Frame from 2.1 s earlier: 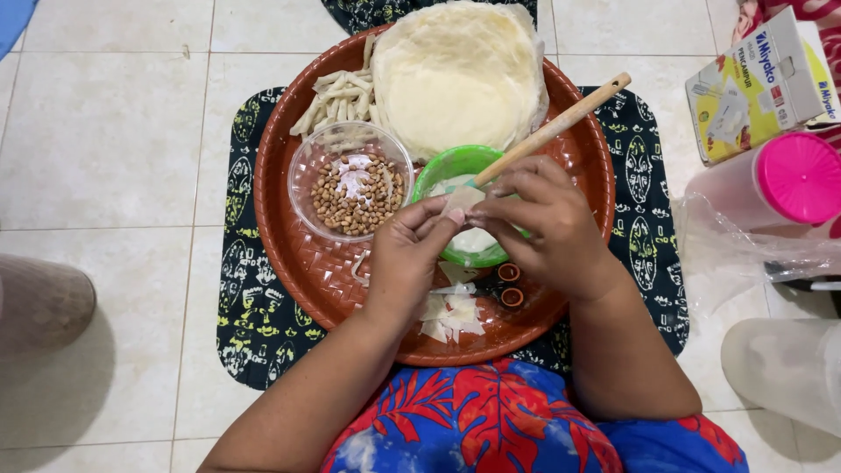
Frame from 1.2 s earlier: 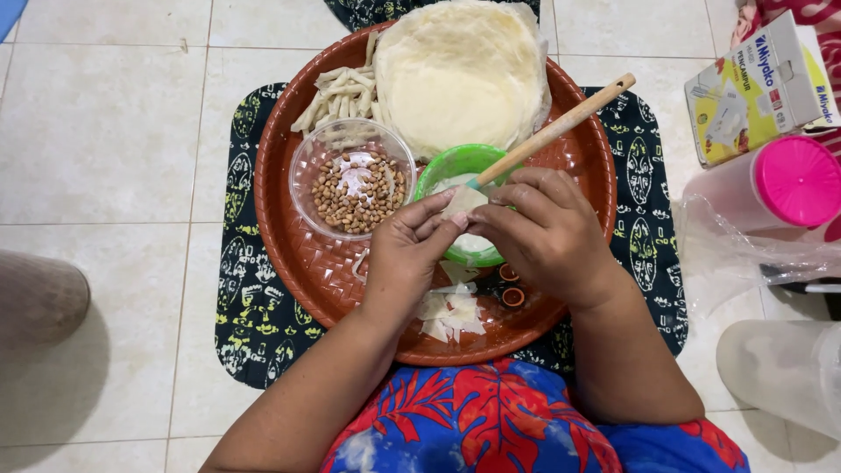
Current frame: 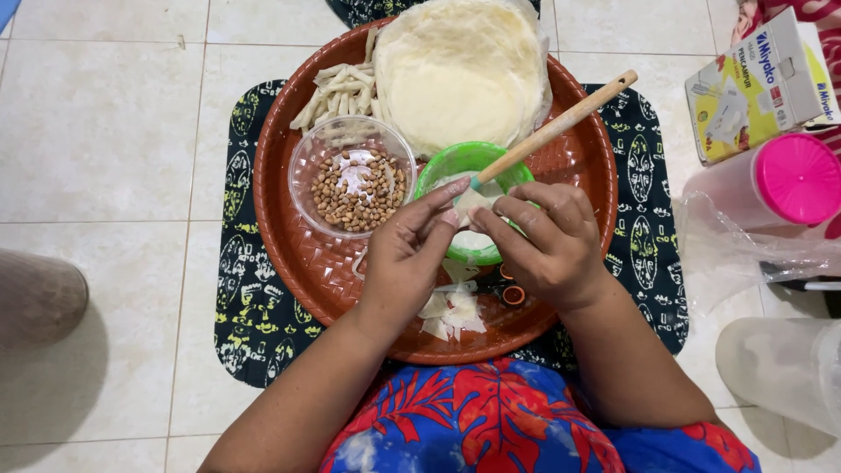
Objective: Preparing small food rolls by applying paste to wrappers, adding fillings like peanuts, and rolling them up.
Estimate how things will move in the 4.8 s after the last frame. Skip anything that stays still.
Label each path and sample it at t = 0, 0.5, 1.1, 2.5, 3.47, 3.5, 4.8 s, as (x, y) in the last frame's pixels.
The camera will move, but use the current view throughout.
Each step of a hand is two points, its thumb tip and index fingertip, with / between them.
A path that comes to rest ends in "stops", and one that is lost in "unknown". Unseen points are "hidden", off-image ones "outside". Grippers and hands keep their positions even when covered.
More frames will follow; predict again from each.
small pastry wrapper roll: (469, 206) (464, 210) (466, 218) (455, 239) (460, 225) (459, 222) (461, 196)
wooden-handled teal pastry brush: (545, 133) (545, 133) (545, 133) (545, 133) (545, 133) (545, 133) (663, 213)
left hand: (455, 223)/(469, 180) (450, 225)/(453, 171) (451, 243)/(461, 189) (456, 253)/(447, 189) (473, 243)/(466, 226) (472, 241)/(464, 225) (452, 213)/(443, 188)
right hand: (473, 215)/(482, 215) (469, 220)/(470, 211) (477, 221)/(475, 214) (478, 239)/(473, 235) (476, 234)/(482, 229) (476, 233)/(482, 228) (679, 212)/(753, 194)

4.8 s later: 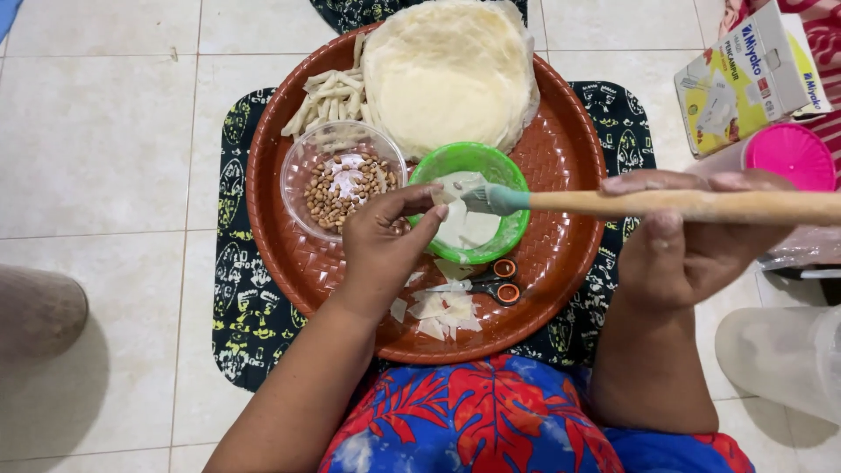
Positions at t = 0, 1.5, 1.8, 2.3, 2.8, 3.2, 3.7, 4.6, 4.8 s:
wooden-handled teal pastry brush: (644, 205) (634, 232) (648, 233) (641, 233) (618, 226) (624, 240) (544, 154) stops
left hand: (442, 214)/(432, 190) (447, 224)/(446, 187) (447, 222)/(443, 186) (445, 222)/(442, 185) (446, 222)/(443, 185) (440, 220)/(436, 180) (447, 215)/(424, 167) (440, 222)/(414, 165) (444, 221)/(416, 168)
right hand: (661, 204)/(729, 183) (597, 236)/(654, 214) (658, 244)/(740, 228) (613, 233)/(671, 220) (588, 229)/(643, 207) (605, 243)/(664, 223) (544, 149)/(561, 127) (467, 219)/(460, 202) (455, 215)/(458, 203)

